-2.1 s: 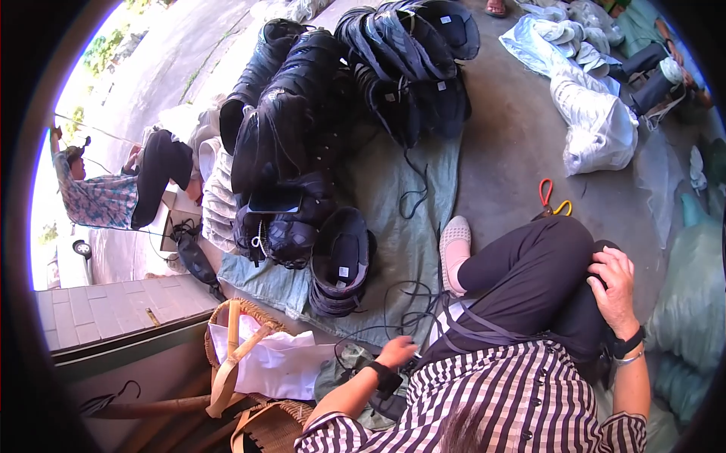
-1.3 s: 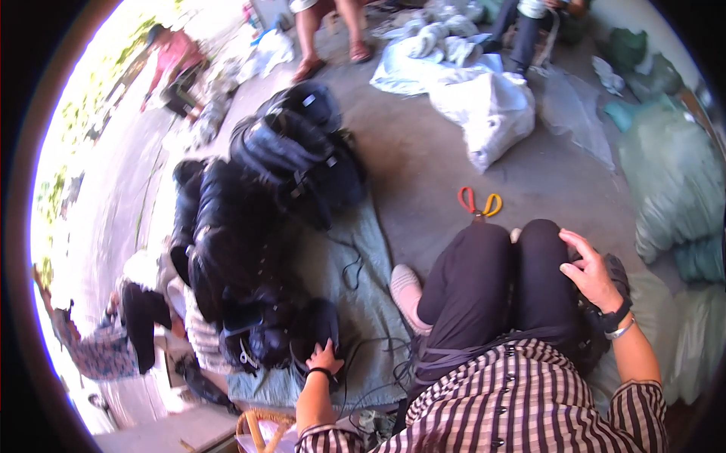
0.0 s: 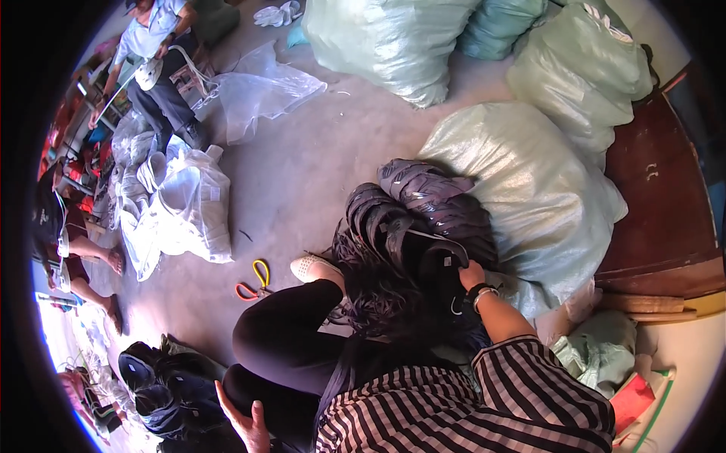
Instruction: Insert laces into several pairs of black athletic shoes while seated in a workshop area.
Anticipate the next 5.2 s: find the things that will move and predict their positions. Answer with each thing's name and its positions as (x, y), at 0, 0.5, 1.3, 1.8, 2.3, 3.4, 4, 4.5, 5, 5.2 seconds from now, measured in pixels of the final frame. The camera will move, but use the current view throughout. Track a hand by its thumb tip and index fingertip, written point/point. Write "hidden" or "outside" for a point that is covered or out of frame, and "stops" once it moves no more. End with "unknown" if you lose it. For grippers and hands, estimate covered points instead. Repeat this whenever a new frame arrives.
black athletic shoe upper: (440, 270) (432, 265) (418, 245) (423, 250) (515, 231) (501, 277) (481, 281) (476, 269) (615, 145) (644, 104)
white shoelace: (431, 237) (431, 237) (431, 237) (431, 237) (425, 228) (426, 248) (421, 247) (414, 245) (490, 173) (501, 144)
left hand: (257, 403)/(217, 384) (260, 404)/(219, 386) (260, 409)/(218, 393) (260, 403)/(219, 388) (261, 398)/(219, 384) (250, 387)/(215, 373) (252, 397)/(215, 382) (260, 400)/(219, 389) (268, 390)/(223, 379) (264, 391)/(220, 381)
right hand: (451, 270)/(459, 265) (438, 253)/(438, 246) (386, 244)/(394, 241) (428, 237)/(422, 237) (556, 208)/(547, 208) (498, 289)/(503, 283) (466, 282)/(473, 278) (469, 264)/(474, 265) (634, 141)/(626, 140) (667, 99)/(656, 91)

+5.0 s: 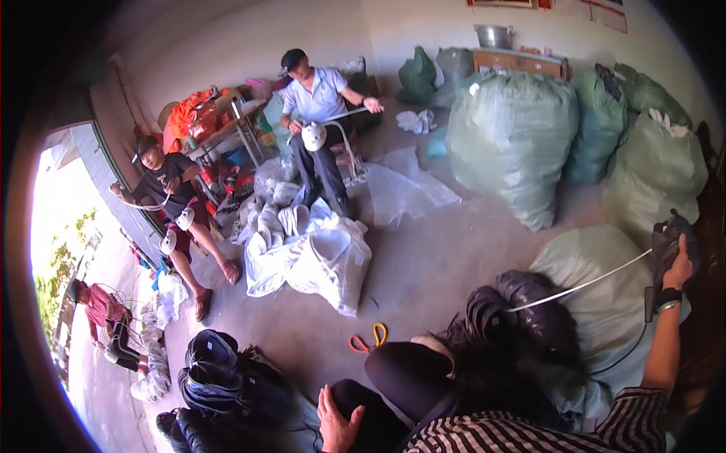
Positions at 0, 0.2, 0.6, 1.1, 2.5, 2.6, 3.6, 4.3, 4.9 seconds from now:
black athletic shoe upper: (669, 243) (681, 199) (699, 147) hidden (193, 428) (181, 428) outside (350, 406) (348, 407)
white shoelace: (581, 285) (589, 259) (604, 244) (608, 194) (341, 443) (340, 441) hidden (362, 307) (356, 316)
left hand: (362, 411)/(323, 389) (360, 410)/(322, 388) (362, 405)/(326, 381) (363, 407)/(328, 386) outside/(239, 449) outside/(242, 450) (250, 446)/(252, 433) (335, 422)/(335, 411) (319, 419)/(330, 412)
right hand: (683, 234)/(679, 237) (696, 184)/(691, 181) (705, 135)/(704, 128) unknown

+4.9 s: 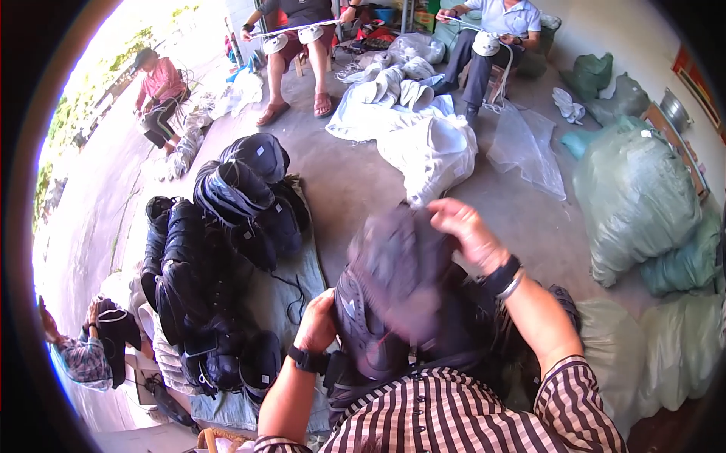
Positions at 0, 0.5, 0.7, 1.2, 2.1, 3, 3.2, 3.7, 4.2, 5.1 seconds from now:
black athletic shoe upper: (380, 300) (384, 307) (377, 311) (387, 313) (385, 322) (382, 310) (385, 313) (390, 306) (390, 312) (386, 302)
left hand: (336, 290)/(351, 289) (335, 298)/(346, 299) (321, 276)/(323, 262) (390, 299)/(376, 246) (390, 304)/(407, 283) (366, 241)/(366, 234) (382, 255)/(378, 247) (388, 293)/(367, 251) (395, 318)/(365, 259) (360, 400)/(363, 395)
right hand: (437, 218)/(426, 209) (405, 256)/(394, 243) (396, 268)/(388, 252) (419, 275)/(418, 263) (423, 300)/(421, 298) (419, 279)/(417, 269) (420, 293)/(417, 279) (430, 278)/(421, 261) (423, 292)/(424, 274) (454, 377)/(450, 368)

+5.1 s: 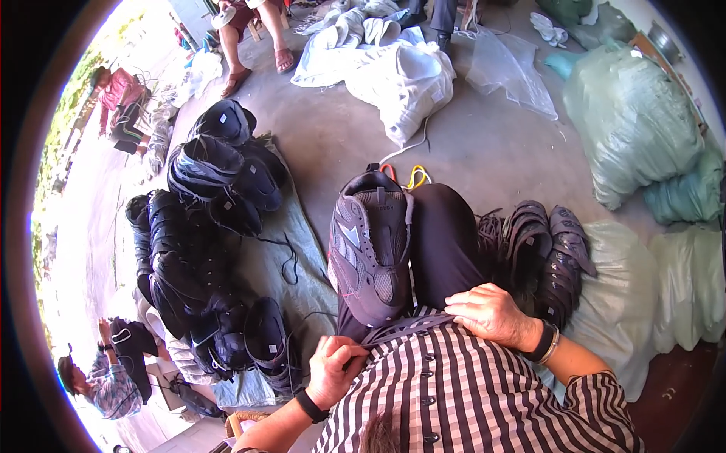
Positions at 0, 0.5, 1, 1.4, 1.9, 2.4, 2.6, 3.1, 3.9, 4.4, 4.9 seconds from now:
black athletic shoe upper: (371, 249) (371, 249) (371, 249) (371, 249) (371, 249) (371, 250) (369, 251) (375, 249) (380, 249) (383, 246) (387, 247)
dark gray shoelace: (408, 326) (439, 297) (490, 235) (433, 240) (413, 303) (411, 242) (401, 237) (408, 261) (410, 274) stops
left hand: (361, 356)/(363, 351) (412, 312)/(416, 307) (312, 281)/(321, 297) (375, 295)/(372, 293) (403, 305)/(402, 300) (370, 287)/(341, 231) (370, 284)/(342, 231) (371, 252)/(334, 211) (377, 259)/(336, 214) (379, 255)/(339, 210) unknown
right hand: (458, 318)/(452, 308) (466, 287)/(490, 284) (689, 154)/(686, 175) (529, 192)/(524, 180) (422, 301)/(413, 300) (404, 216)/(404, 221) (383, 204)/(387, 205) (414, 256)/(410, 256) (402, 265)/(405, 266) (412, 258)/(413, 256) (410, 261)/(411, 259)

